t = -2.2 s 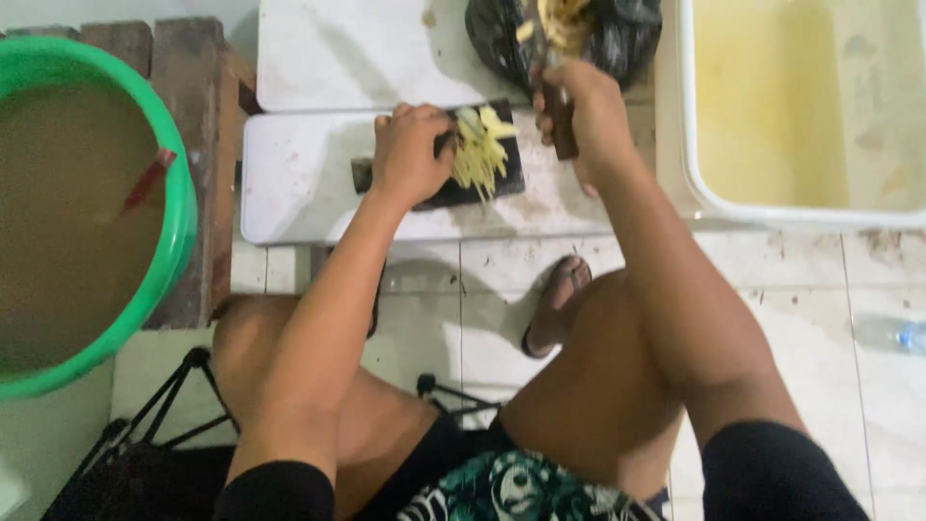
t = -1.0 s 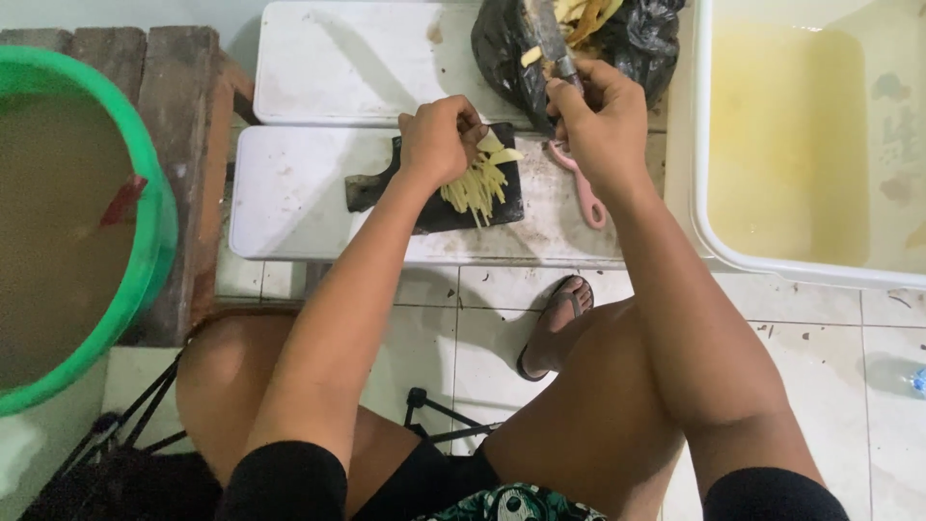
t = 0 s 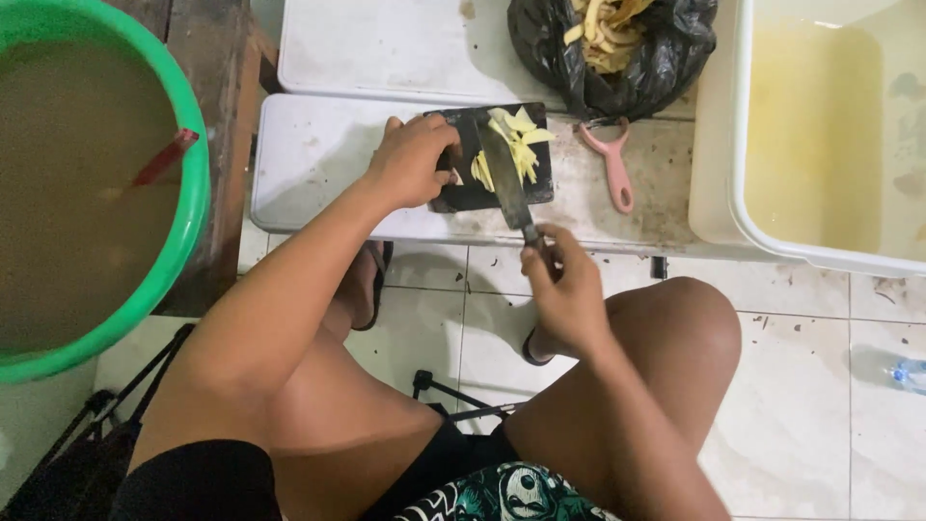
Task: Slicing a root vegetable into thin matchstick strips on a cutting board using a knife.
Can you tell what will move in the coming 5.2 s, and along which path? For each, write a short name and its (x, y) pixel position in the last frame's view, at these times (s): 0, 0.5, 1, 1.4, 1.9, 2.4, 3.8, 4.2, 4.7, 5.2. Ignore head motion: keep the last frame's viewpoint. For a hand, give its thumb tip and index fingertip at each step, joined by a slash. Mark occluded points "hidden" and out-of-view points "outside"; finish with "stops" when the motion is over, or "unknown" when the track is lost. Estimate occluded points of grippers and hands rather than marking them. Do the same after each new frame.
wooden-handled knife: (517, 210) (485, 217) (488, 219) (487, 218) (523, 244) (505, 234) (513, 245) (510, 242) (533, 233) (546, 227)
left hand: (448, 175)/(453, 158) (448, 182)/(445, 188) (448, 180)/(441, 189) (451, 181)/(437, 193) (449, 179)/(443, 189) (440, 184)/(441, 183) (448, 194)/(441, 195) (417, 162)/(434, 152) (433, 181)/(456, 163) (478, 191)/(501, 168)
right hand: (528, 251)/(533, 227) (502, 260)/(495, 224) (507, 262)/(499, 226) (506, 263)/(495, 228) (546, 292)/(538, 262) (526, 284)/(517, 249) (539, 295)/(531, 261) (533, 285)/(525, 250) (551, 281)/(545, 250) (574, 278)/(558, 246)

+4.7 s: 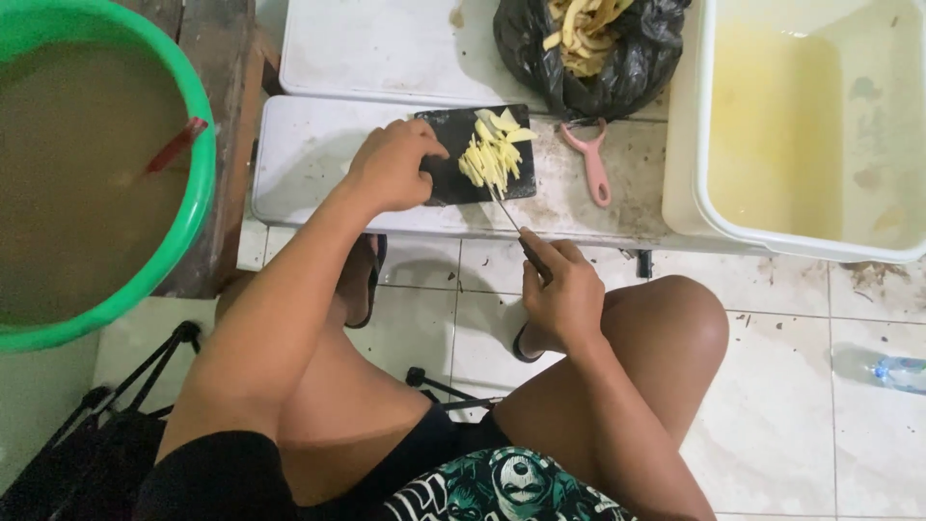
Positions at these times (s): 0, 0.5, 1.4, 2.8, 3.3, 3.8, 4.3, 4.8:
wooden-handled knife: (512, 221) (523, 215) (595, 187) (535, 179) (440, 193) (554, 214) (458, 216) (473, 204)
half-moon yellow vegetable slice: hidden hidden hidden (411, 152) (360, 183) (438, 179) (422, 160) (430, 169)
left hand: (420, 174)/(442, 158) (462, 185)/(484, 164) (529, 138)/(524, 137) (404, 147)/(408, 158) (354, 177)/(358, 179) (430, 175)/(431, 178) (417, 149)/(405, 156) (420, 159)/(428, 165)
right hand: (530, 266)/(523, 237) (549, 262)/(535, 233) (603, 235)/(615, 199) (531, 231)/(550, 188) (451, 250)/(457, 206) (566, 272)/(572, 230) (468, 258)/(468, 227) (482, 243)/(482, 213)

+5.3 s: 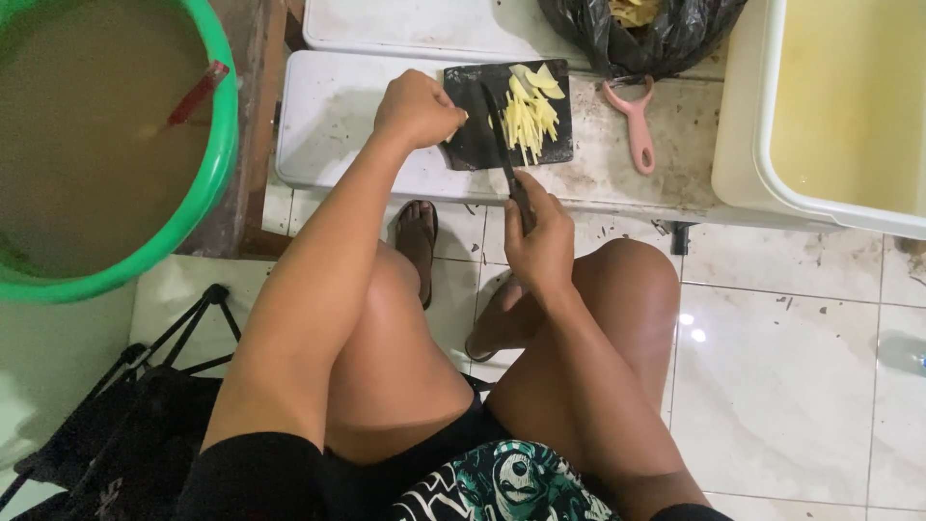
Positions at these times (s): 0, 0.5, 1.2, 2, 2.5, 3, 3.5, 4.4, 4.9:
wooden-handled knife: (505, 158) (496, 165) (488, 169) (485, 172) (496, 194) (502, 184) (489, 183) (500, 193) (488, 184)
half-moon yellow vegetable slice: (451, 133) (472, 135) stops
left hand: (463, 113)/(454, 129) (456, 139)/(442, 141) (455, 137)/(460, 144) (444, 140)/(454, 148) (439, 146)/(450, 150) (437, 148)/(467, 143) (441, 147)/(449, 153) (438, 147)/(465, 140) (438, 148)/(454, 141)
right hand: (513, 203)/(519, 173) (505, 211)/(510, 175) (493, 218)/(494, 180) (491, 220)/(490, 181) (504, 248)/(504, 209) (509, 239)/(509, 201) (495, 236)/(494, 197) (507, 245)/(508, 207) (494, 237)/(494, 200)

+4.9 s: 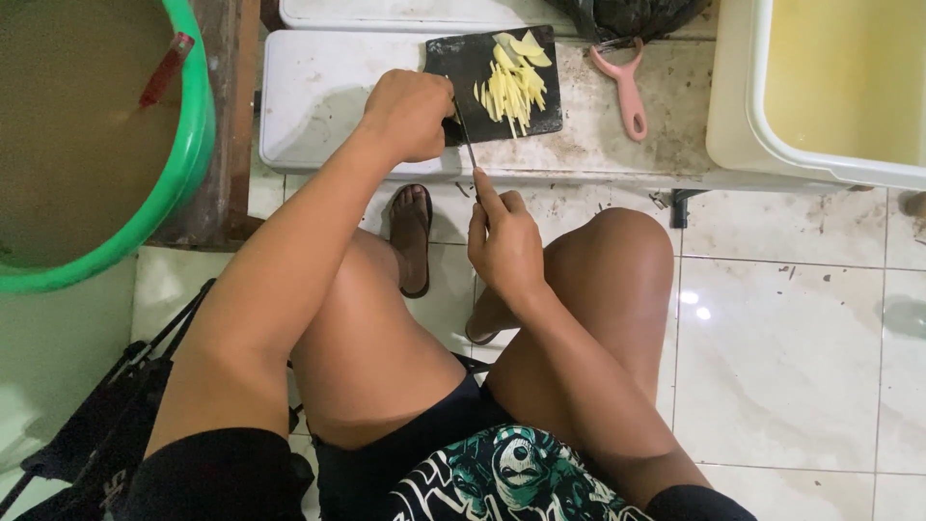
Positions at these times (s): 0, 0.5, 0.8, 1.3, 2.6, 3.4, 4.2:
left hand: (421, 122)/(438, 115) (419, 125)/(425, 132) (412, 125)/(424, 130) (424, 123)/(428, 127) (412, 124)/(433, 119) (413, 125)/(421, 127) (425, 124)/(422, 132)

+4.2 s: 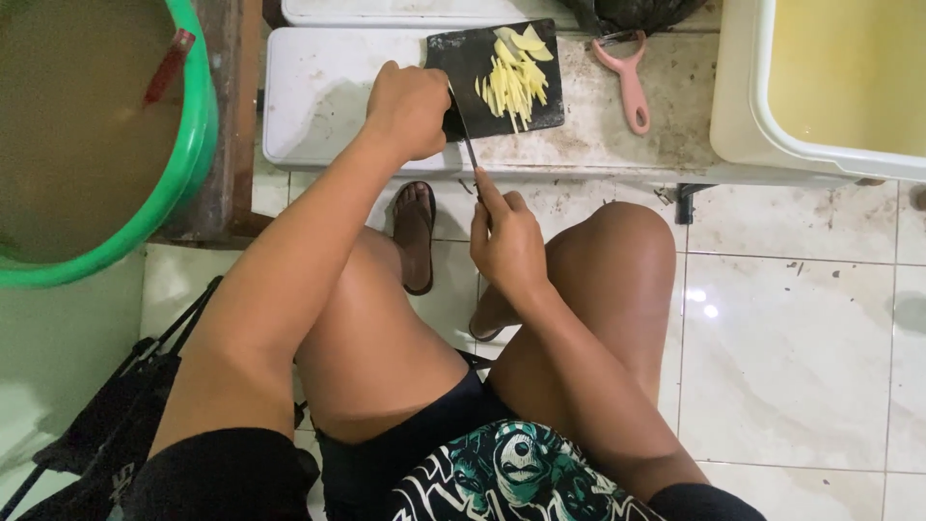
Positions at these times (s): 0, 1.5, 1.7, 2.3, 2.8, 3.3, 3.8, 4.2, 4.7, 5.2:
wooden-handled knife: (472, 156) (523, 144) (524, 147) (590, 131) (604, 119) (599, 124) (542, 142) (509, 144) (480, 146) (481, 145)
thin pale yellow vegetable slice: hidden hidden hidden (517, 38) (522, 26) (526, 12) (452, 83) (461, 108) stops
left hand: (427, 119)/(424, 128) (485, 125)/(499, 85) (495, 122)/(499, 96) (521, 45)/(519, 37) (509, 48)/(518, 49) (510, 17)/(516, 14) (447, 79)/(439, 95) (449, 112)/(450, 109) (442, 108)/(449, 111) (449, 111)/(435, 121)
right hand: (483, 209)/(480, 170) (534, 200)/(523, 165) (535, 203)/(526, 166) (610, 159)/(592, 140) (622, 155)/(612, 155) (618, 158)/(606, 145) (564, 172)/(549, 149) (521, 188)/(522, 156) (492, 194)/(489, 154) (489, 195)/(490, 155)

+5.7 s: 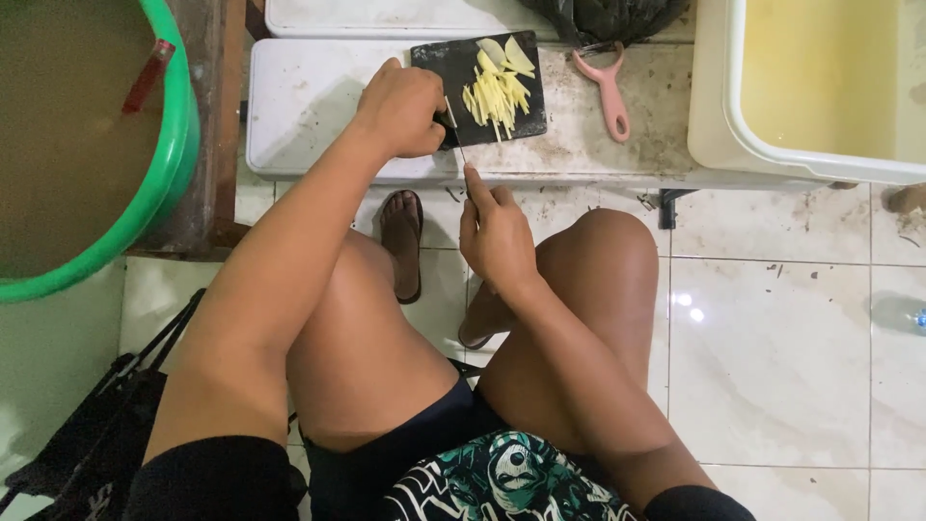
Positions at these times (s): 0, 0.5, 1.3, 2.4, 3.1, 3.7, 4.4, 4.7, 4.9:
wooden-handled knife: (462, 153) (470, 171) (465, 167) (463, 169) (459, 164) (459, 169) (456, 165) (462, 169) (475, 171)
left hand: (432, 124)/(435, 115) (411, 130)/(419, 130) (415, 127)/(436, 118) (407, 133)/(418, 121) (408, 136)/(420, 128) (400, 124)/(421, 113) (407, 131)/(406, 134) (412, 136)/(418, 137) (415, 129)/(433, 112)
right hand: (473, 206)/(469, 167) (481, 225)/(480, 183) (475, 219)/(474, 180) (471, 221)/(473, 180) (466, 216)/(467, 175) (468, 223)/(468, 181) (466, 219)/(467, 176) (472, 220)/(472, 179) (484, 219)/(485, 180)

